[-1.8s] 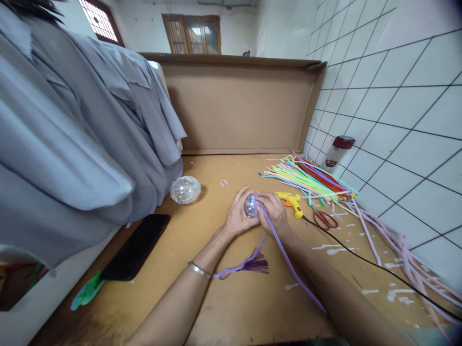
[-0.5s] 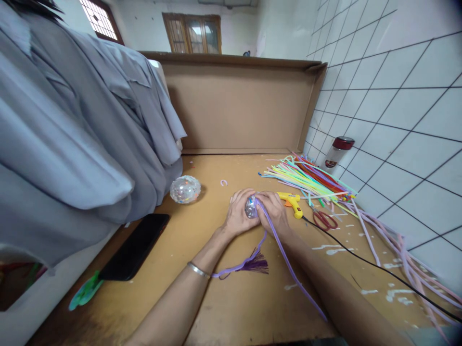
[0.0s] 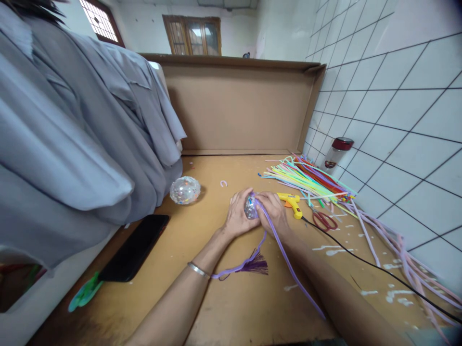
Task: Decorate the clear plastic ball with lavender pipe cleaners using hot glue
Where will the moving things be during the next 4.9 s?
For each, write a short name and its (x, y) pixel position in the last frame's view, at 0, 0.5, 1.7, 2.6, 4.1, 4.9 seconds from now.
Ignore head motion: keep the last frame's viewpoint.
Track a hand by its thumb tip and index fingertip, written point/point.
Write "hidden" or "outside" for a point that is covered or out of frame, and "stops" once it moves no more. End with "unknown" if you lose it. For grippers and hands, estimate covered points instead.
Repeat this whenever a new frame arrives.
long lavender pipe cleaner: (287, 260) (287, 260) (285, 245) (297, 238) (321, 232) (310, 240)
yellow hot glue gun: (292, 201) (292, 201) (288, 195) (277, 187) (295, 206) (295, 206)
left hand: (261, 216)/(252, 190) (262, 216)/(256, 194) (258, 212)/(246, 187) (259, 213)/(247, 187) (267, 221)/(257, 193) (268, 222)/(264, 200)
right hand: (258, 206)/(252, 198) (258, 205)/(253, 198) (288, 199)/(299, 199) (276, 195)/(282, 189) (264, 199)/(259, 196) (264, 197)/(257, 197)

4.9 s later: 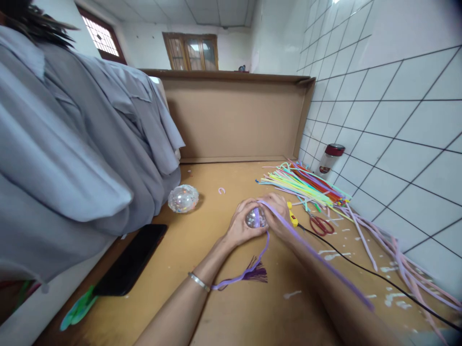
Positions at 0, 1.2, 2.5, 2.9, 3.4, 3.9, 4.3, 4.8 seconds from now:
long lavender pipe cleaner: (307, 245) (267, 166) (267, 170) (258, 151) (257, 156) (264, 166) (267, 158) (267, 156)
yellow hot glue gun: (292, 213) (280, 191) stops
left hand: (266, 229)/(261, 207) (262, 226)/(253, 200) stops
right hand: (261, 203)/(255, 203) (281, 200)/(288, 194) (279, 201)/(284, 198) stops

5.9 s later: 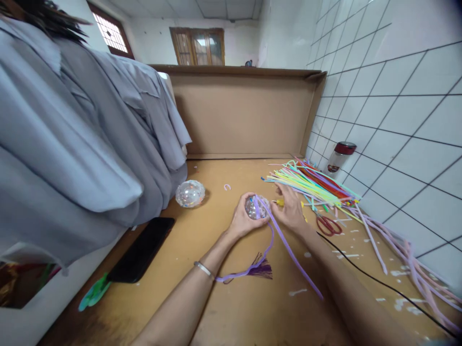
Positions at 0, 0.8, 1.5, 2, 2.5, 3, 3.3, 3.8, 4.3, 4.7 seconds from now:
long lavender pipe cleaner: (289, 249) (305, 231) (307, 234) (306, 240) (303, 249) (302, 253) (300, 256) (300, 260) (283, 267) (284, 266)
left hand: (266, 219)/(254, 195) (265, 218)/(253, 194) (264, 218)/(253, 193) (264, 219)/(254, 194) (263, 219)/(254, 194) (264, 220)/(258, 197) (264, 220)/(258, 199) (265, 220)/(259, 201) (268, 226)/(265, 207) (269, 226)/(265, 206)
right hand: (273, 201)/(274, 184) (264, 203)/(258, 202) (264, 204)/(259, 206) (264, 205)/(258, 207) (263, 208)/(257, 208) (263, 209)/(257, 209) (261, 209)/(257, 210) (262, 211)/(258, 211) (271, 206)/(260, 200) (271, 206)/(260, 203)

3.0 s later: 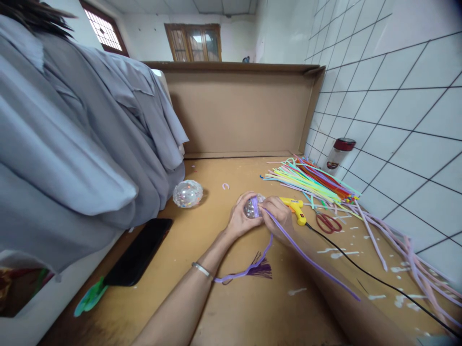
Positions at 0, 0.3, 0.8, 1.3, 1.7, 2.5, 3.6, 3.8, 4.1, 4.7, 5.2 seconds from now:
long lavender pipe cleaner: (302, 252) (300, 255) (300, 259) (283, 266) (284, 266) (285, 266) (285, 267) (284, 266) (284, 263) (288, 262) (283, 258)
left hand: (263, 219)/(257, 196) (264, 219)/(257, 198) (264, 219)/(258, 200) (267, 225)/(264, 206) (268, 225)/(264, 205) (268, 226)/(265, 206) (268, 225)/(265, 206) (268, 225)/(265, 205) (267, 224)/(263, 204) (267, 224)/(258, 201) (266, 223)/(257, 200)
right hand: (262, 208)/(256, 208) (260, 209)/(256, 210) (261, 210)/(257, 211) (270, 204)/(259, 199) (270, 205)/(259, 202) (270, 204)/(261, 202) (270, 203)/(260, 201) (268, 203)/(258, 200) (269, 203)/(258, 202) stops

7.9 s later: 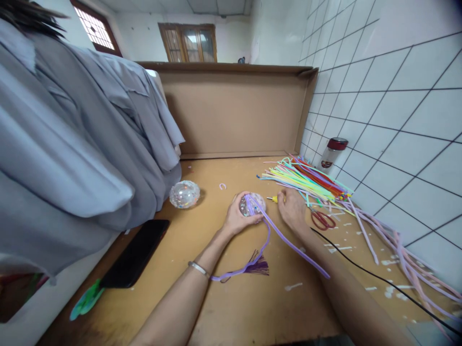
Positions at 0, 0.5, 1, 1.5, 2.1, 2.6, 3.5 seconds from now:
long lavender pipe cleaner: (292, 245) (291, 244) (296, 236) (297, 236) (302, 240) stops
yellow hot glue gun: (278, 199) (286, 201) (286, 191) (281, 193) stops
right hand: (278, 196)/(279, 194) (284, 206)/(296, 205) (286, 200)/(294, 195) (281, 201)/(289, 195) stops

